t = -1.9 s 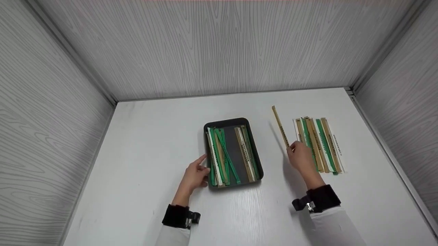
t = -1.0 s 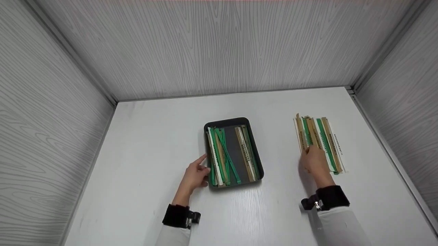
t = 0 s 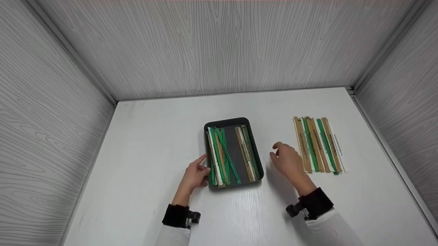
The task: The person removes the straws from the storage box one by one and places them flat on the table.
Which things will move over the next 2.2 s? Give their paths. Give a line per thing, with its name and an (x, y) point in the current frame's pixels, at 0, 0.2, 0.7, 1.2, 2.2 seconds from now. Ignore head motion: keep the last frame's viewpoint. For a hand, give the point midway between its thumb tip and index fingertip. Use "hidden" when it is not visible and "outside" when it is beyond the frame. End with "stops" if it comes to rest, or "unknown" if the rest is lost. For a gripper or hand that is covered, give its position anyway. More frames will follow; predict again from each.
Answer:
right hand: (269, 148) (249, 156) (233, 166) (237, 166) unknown

